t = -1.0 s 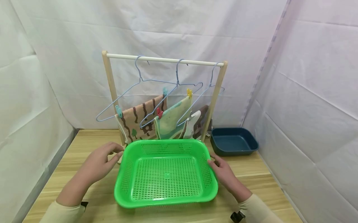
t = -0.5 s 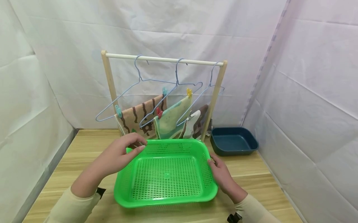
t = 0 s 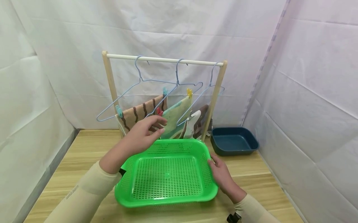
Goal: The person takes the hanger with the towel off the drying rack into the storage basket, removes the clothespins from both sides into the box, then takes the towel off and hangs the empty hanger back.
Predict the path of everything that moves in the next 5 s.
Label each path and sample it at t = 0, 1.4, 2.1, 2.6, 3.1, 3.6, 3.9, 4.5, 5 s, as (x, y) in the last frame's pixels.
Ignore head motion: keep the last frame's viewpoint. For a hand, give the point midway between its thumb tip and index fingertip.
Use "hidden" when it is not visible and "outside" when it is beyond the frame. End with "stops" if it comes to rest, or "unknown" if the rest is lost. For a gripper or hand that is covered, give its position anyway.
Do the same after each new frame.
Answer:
blue wire hanger: (210, 86) (210, 86) (210, 87) (210, 86) (209, 82) (205, 77) (202, 77) (196, 77) (190, 78)
white, brown and gray striped towel: (197, 122) (197, 122) (198, 123) (196, 122) (195, 120) (193, 118) (191, 118) (188, 119) (184, 120)
teal plastic clothespin: hidden hidden (219, 99) (219, 99) (217, 94) (214, 88) (213, 89) (209, 89) (205, 91)
silver metal clothespin: (189, 118) (189, 118) (188, 117) (187, 115) (186, 112) (182, 109) (179, 110) (173, 112) (166, 114)
left hand: (166, 127) (190, 108) (188, 107) (188, 107) (186, 104) (181, 101) (178, 100) (171, 103) (163, 106)

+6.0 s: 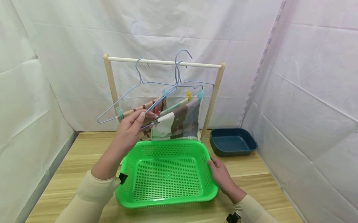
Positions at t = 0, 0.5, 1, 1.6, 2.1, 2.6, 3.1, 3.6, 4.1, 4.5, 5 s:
blue wire hanger: (180, 83) (180, 89) (175, 88) (180, 103) (178, 113) (172, 117) (173, 124) (173, 128) (174, 131) (174, 133) (174, 136)
white, brown and gray striped towel: (177, 123) (177, 127) (176, 128) (178, 151) (175, 152) (172, 155) (172, 159) stops
teal plastic clothespin: (200, 95) (203, 104) (205, 105) (210, 122) (205, 130) (200, 134) (199, 142) (199, 146) (199, 150) (199, 152) (199, 154)
silver metal clothespin: (156, 121) (151, 126) (145, 127) (145, 135) (146, 142) (143, 147) (144, 153) (145, 157) (145, 159) (145, 162) (145, 163)
left hand: (149, 114) (143, 119) (134, 120) (135, 129) (137, 135) (134, 139) (137, 143) (137, 147) (138, 149) (138, 150) (139, 153)
right hand: (209, 158) (209, 158) (209, 158) (207, 157) (208, 158) (208, 157) (208, 158) (209, 158) (214, 156) (210, 156) (201, 154)

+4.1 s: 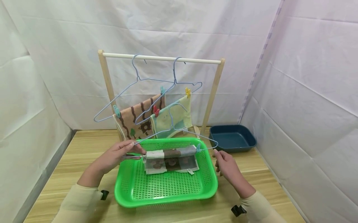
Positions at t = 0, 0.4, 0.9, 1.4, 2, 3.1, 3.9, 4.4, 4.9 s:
teal plastic clothespin: (199, 148) (198, 150) (198, 152) stops
right hand: (214, 154) (210, 154) (200, 152) (197, 152) (196, 155) (196, 158) (197, 156) (198, 153) (199, 150)

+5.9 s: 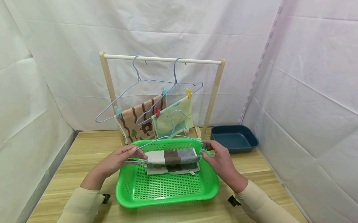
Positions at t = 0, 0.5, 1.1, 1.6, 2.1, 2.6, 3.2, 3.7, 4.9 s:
teal plastic clothespin: (203, 148) (208, 143) (220, 130) (223, 127) (223, 126) (219, 128) (215, 129) (215, 131) hidden
right hand: (202, 149) (206, 143) (219, 130) (222, 126) (222, 125) (220, 129) (219, 132) (219, 135) (219, 138)

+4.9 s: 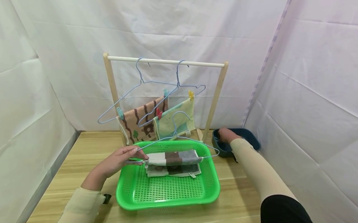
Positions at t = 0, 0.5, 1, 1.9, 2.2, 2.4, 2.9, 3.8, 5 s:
white, brown and gray striped towel: (173, 163) (174, 163) (174, 164) (159, 170) (190, 156) stops
right hand: (220, 141) (219, 134) (213, 124) (153, 163) (147, 163) stops

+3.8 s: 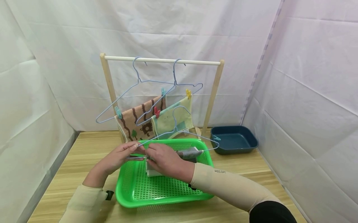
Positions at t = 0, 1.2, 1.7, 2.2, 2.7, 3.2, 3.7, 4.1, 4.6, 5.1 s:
white, brown and gray striped towel: (187, 155) (188, 154) (188, 155) (188, 153) (188, 152) (157, 169) (159, 168) (160, 167) (168, 167) (171, 165)
silver metal clothespin: (146, 159) (147, 157) (148, 156) (149, 155) (153, 155) (159, 153) (163, 152) (165, 152) (167, 151) (171, 150)
right hand: (147, 161) (147, 159) (148, 159) (148, 160) (153, 158) (156, 155) (158, 153) (160, 152) (163, 150) (167, 148)

